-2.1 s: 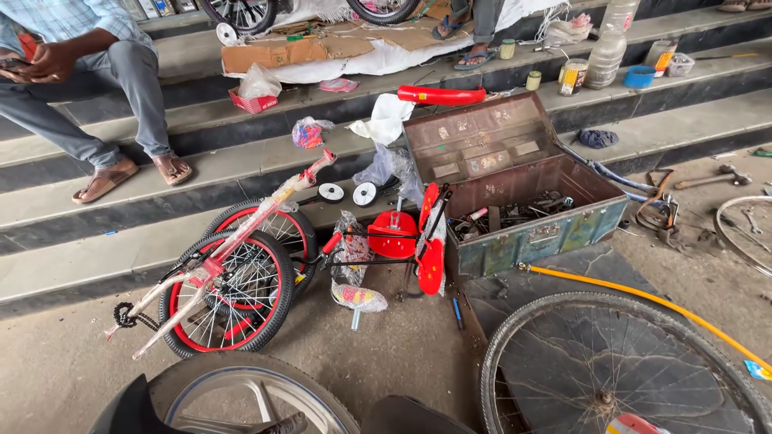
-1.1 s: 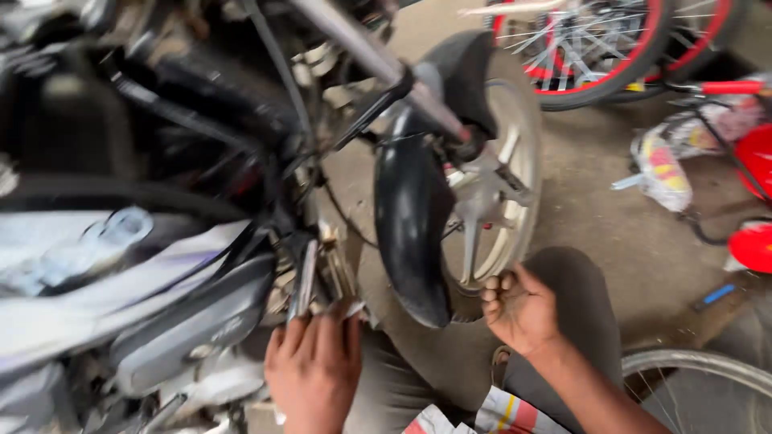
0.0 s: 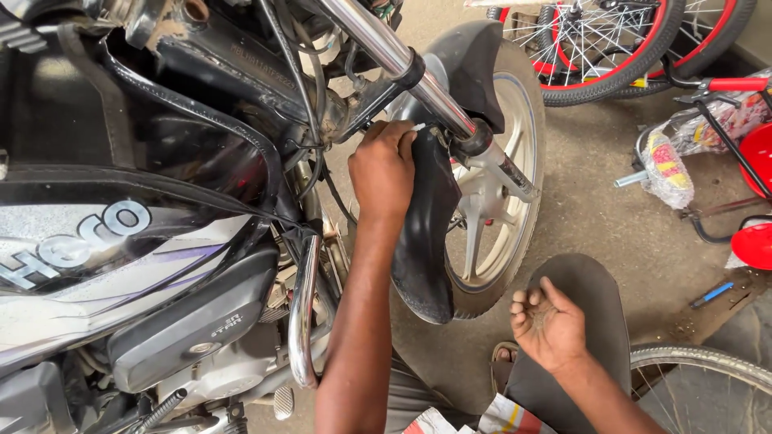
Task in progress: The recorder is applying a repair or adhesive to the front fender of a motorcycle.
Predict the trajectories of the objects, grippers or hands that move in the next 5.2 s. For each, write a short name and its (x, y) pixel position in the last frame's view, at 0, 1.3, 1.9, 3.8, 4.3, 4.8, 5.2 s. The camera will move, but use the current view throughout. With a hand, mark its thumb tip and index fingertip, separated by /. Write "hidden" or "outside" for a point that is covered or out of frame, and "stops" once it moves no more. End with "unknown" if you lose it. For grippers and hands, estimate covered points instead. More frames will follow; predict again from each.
small white glue tube: (415, 129) (401, 129) hidden (390, 131) (389, 125) (368, 229) (232, 303)
left hand: (409, 130)/(407, 124) (391, 133)/(393, 125) (383, 135)/(387, 130) (388, 138)/(382, 133) (387, 132)/(381, 130) (361, 232)/(347, 229) (240, 307)/(225, 314)

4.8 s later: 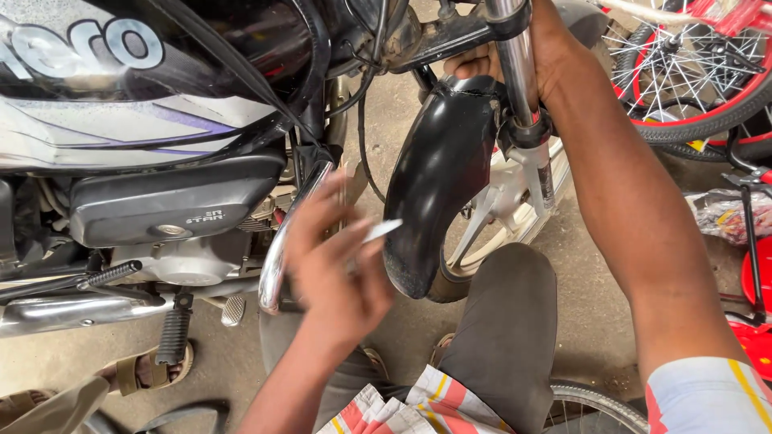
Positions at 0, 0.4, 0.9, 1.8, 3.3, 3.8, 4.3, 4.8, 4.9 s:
small white glue tube: (379, 230) (198, 256) (200, 261) (201, 261) (268, 261) (285, 259) (291, 263) stops
left hand: (370, 229)/(358, 222) (206, 266)/(185, 262) (207, 269)/(187, 268) (203, 265)/(181, 262) (269, 264)/(244, 257) (283, 262)/(261, 257) (284, 265)/(270, 259) stops
right hand: outside/(457, 30) outside/(418, 44) outside/(403, 50) outside/(520, 1) (495, 142)/(497, 91) (498, 137)/(496, 85) (491, 138)/(485, 77) (474, 138)/(468, 77) (475, 138)/(468, 78)

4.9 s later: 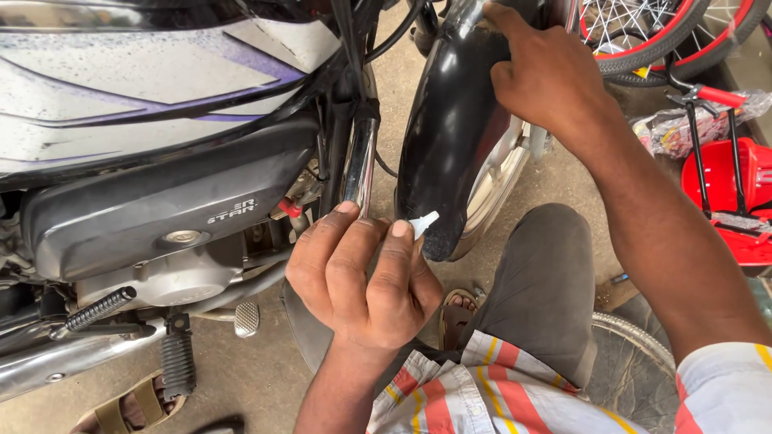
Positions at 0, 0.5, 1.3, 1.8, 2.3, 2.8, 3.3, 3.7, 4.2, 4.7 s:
small white glue tube: (422, 224) (426, 222) (419, 237) (450, 272) (504, 221) (562, 181) (604, 150) (595, 95) (552, 39) (530, 20)
left hand: (403, 223)/(399, 223) (406, 222)/(406, 225) (406, 242)/(389, 237) (422, 264)/(421, 266) (499, 232)/(496, 226) (533, 171)/(525, 149) (461, 2)/outside (434, 10)/(441, 15) (456, 7)/(453, 9) (450, 6)/(455, 2)
right hand: (512, 72)/(498, 7) (501, 72)/(490, 6) (487, 49)/(491, 2) (564, 164)/(583, 149) (512, 239)/(501, 213) (569, 190)/(556, 181) (610, 148)/(593, 139) (603, 93)/(599, 83) (557, 49)/(566, 36) (533, 31)/(545, 12)

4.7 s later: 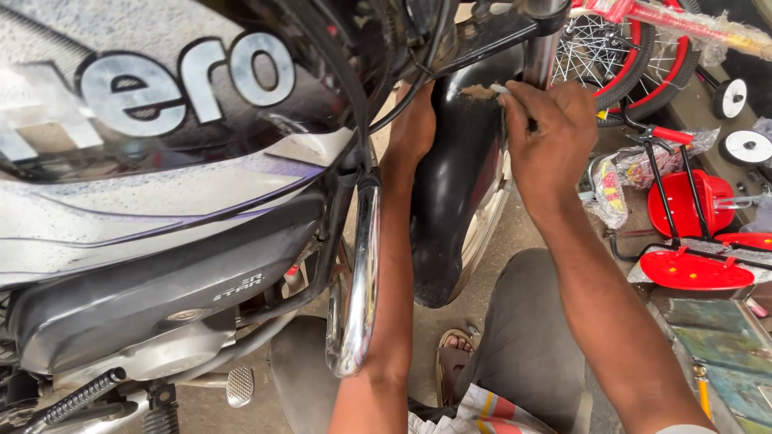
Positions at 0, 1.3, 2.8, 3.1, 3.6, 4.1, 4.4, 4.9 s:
small white glue tube: (501, 90) (497, 86) (525, 86) (570, 110) (562, 132) (549, 132) (548, 134) (557, 139)
left hand: (425, 71)/(428, 64) (422, 70)/(428, 75) (493, 110)/(476, 55) (502, 127)/(485, 51) (495, 118)/(463, 55) (504, 124)/(462, 55) (501, 123)/(454, 65) (524, 187)/(473, 95)
right hand: (504, 99)/(514, 84) (506, 94)/(508, 79) (527, 95)/(536, 88) (580, 119)/(580, 115) (573, 137)/(571, 134) (561, 137)/(560, 138) (559, 138)/(557, 138) (565, 146)/(565, 147)

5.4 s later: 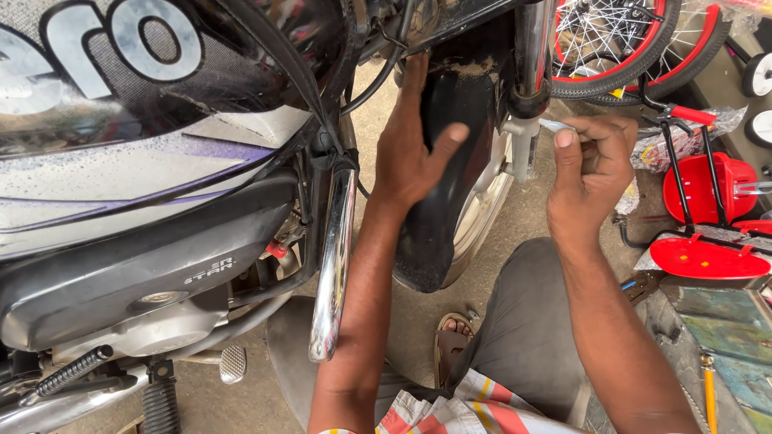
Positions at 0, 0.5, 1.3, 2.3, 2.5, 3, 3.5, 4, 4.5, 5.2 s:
small white glue tube: (555, 125) (517, 125) (525, 130) (538, 140) (539, 141) (544, 146) (550, 149) (560, 151) (569, 143) (589, 128)
left hand: (469, 134)/(415, 61) (384, 90)/(405, 50) (464, 134)/(434, 56) (519, 142)/(470, 34) (524, 144)/(475, 31) (533, 156)/(475, 52) (556, 164)/(513, 50) (560, 153)/(501, 45) (566, 149)/(508, 52) (566, 135)/(524, 47)
right hand: (562, 131)/(564, 129) (531, 128)/(532, 126) (538, 132)/(541, 127) (547, 144)/(548, 137) (548, 146)/(548, 141) (556, 152)/(555, 147) (561, 154)/(559, 149) (571, 154)/(568, 150) (579, 147)/(578, 146) (599, 136)/(597, 133)

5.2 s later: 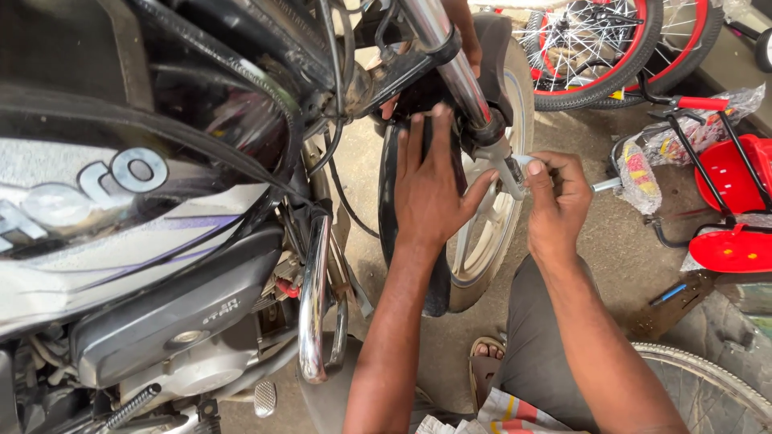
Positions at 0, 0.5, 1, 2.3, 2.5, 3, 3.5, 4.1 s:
small white glue tube: (522, 159) (508, 183) (492, 181) (414, 115) stops
left hand: (495, 171)/(434, 109) (495, 176)/(412, 104) (440, 208)/(359, 161) (289, 346)/(271, 347) (290, 345)/(271, 347) (294, 346)/(273, 346) (297, 346)/(277, 346) (310, 346)/(284, 352)
right hand: (532, 165)/(532, 162) (517, 188)/(517, 183) (499, 187)/(499, 182) (432, 123)/(422, 110) (427, 121)/(420, 110) (423, 116)/(419, 109) (427, 117)/(423, 107) (431, 120)/(426, 109)

